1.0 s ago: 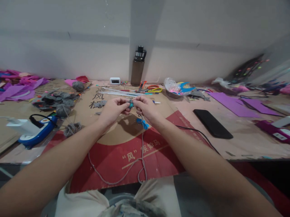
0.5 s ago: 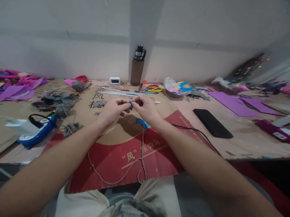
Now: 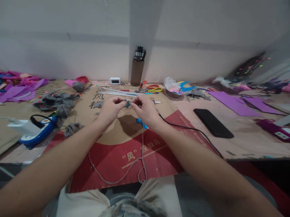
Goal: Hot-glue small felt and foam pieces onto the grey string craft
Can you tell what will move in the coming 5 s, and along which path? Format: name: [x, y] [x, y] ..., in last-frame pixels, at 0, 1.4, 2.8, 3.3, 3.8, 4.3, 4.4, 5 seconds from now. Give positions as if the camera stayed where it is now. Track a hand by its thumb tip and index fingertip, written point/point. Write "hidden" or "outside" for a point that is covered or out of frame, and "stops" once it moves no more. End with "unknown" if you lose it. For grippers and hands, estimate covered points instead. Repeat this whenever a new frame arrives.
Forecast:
left hand: [127, 102]/[126, 104] [131, 102]/[130, 103] [128, 102]/[129, 102] [131, 103]/[130, 103] [134, 106]/[133, 106] [132, 105]/[131, 104] [131, 104]/[130, 104] [128, 105]/[128, 103]
right hand: [132, 103]/[133, 104] [132, 102]/[129, 102] [133, 101]/[132, 100] [135, 102]/[134, 98] [133, 103]/[133, 104] [133, 100]/[134, 102] [131, 102]/[133, 102] [130, 104]/[128, 105]

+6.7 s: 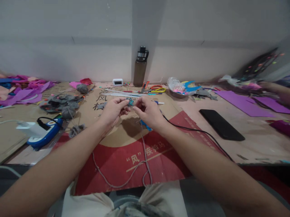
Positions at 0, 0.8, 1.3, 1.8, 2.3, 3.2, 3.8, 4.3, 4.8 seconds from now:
small teal craft piece with grey string: [131, 103] [126, 99] [121, 96] [121, 96] [122, 97] [121, 96] [123, 96] [130, 102] [133, 104]
blue hot glue gun: hidden [150, 105] [150, 87] [146, 90] [141, 93] [145, 91] [148, 103] [157, 103] [157, 103]
left hand: [131, 101]/[130, 102] [125, 98]/[124, 98] [121, 96]/[120, 97] [121, 96]/[119, 97] [122, 97]/[121, 98] [122, 96]/[120, 98] [123, 97]/[123, 97] [127, 102]/[127, 101] [134, 104]/[132, 105]
right hand: [134, 108]/[135, 107] [153, 111]/[155, 111] [147, 101]/[146, 94] unknown

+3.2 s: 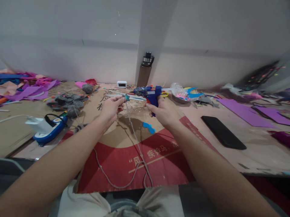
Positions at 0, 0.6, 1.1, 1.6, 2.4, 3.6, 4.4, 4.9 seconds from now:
small teal craft piece with grey string: [127, 98] [128, 98] [135, 104] [138, 106] [136, 106] [140, 107] [139, 107] [137, 108]
blue hot glue gun: [151, 94] [152, 106] [160, 107] stops
left hand: [128, 98]/[125, 100] [128, 99]/[128, 99] [132, 104]/[132, 103] [139, 106]/[137, 107] [139, 103]/[137, 105] [143, 107]/[140, 104] [141, 108]/[138, 106] [137, 106]/[136, 107]
right hand: [146, 103]/[147, 99] [152, 105]/[156, 106] [138, 103]/[140, 106] [143, 104]/[142, 105] [140, 108]/[139, 109] [141, 106]/[142, 107] stops

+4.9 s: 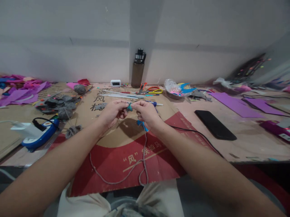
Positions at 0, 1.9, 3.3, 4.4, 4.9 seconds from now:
small teal craft piece with grey string: [130, 107] [125, 103] [121, 100] stops
blue hot glue gun: [154, 104] [154, 104] [149, 104] [137, 96] [137, 96]
left hand: [130, 105]/[129, 106] [127, 102]/[124, 104] [122, 100]/[119, 102] stops
right hand: [131, 105]/[135, 107] [126, 144]/[129, 151] [150, 111]/[150, 110] [138, 107]/[134, 99] [138, 106]/[135, 98]

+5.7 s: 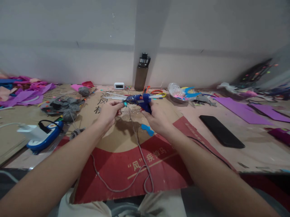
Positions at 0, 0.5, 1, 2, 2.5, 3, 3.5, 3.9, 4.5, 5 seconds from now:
small teal craft piece with grey string: [125, 104] [125, 104] [126, 106] [134, 115] [135, 114] [136, 114] [136, 114] [136, 113] [137, 114] [136, 111]
blue hot glue gun: [142, 100] [143, 100] [156, 100] [162, 109] stops
left hand: [126, 104]/[123, 105] [125, 105]/[121, 107] [126, 107]/[123, 106] [135, 114]/[134, 115] [135, 114]/[134, 114] [136, 114]/[135, 114] [137, 114]/[137, 113] [136, 112]/[134, 113] [137, 112]/[135, 115] [137, 112]/[135, 112]
right hand: [142, 110]/[140, 101] [142, 111]/[140, 104] [152, 107]/[154, 105] [138, 112]/[134, 112] [139, 113]/[134, 113] [138, 111]/[138, 112] stops

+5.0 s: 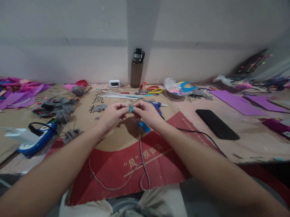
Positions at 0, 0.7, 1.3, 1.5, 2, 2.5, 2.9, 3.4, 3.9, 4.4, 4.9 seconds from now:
small teal craft piece with grey string: [131, 109] [130, 110] [131, 113] [131, 112] [131, 112] [123, 104] [119, 100] [117, 101] [118, 100] stops
blue hot glue gun: [155, 105] [155, 105] [155, 105] [155, 105] [155, 105] [155, 105] [150, 106] [144, 93] [137, 98] stops
left hand: [131, 109]/[130, 110] [131, 108]/[128, 109] [133, 111]/[130, 112] [133, 111]/[132, 113] [131, 110]/[129, 113] [122, 102]/[122, 104] [118, 99]/[116, 101] [117, 100]/[115, 102] [117, 99]/[115, 102] [118, 100]/[117, 102] [119, 100]/[117, 103]
right hand: [132, 108]/[134, 109] [134, 107]/[134, 108] [133, 109]/[132, 110] [133, 110]/[133, 111] [132, 108]/[132, 109] [146, 99]/[145, 102] [153, 111]/[155, 110] [141, 102]/[142, 97] [136, 108]/[136, 102] [135, 108]/[133, 100] [136, 108]/[133, 99]

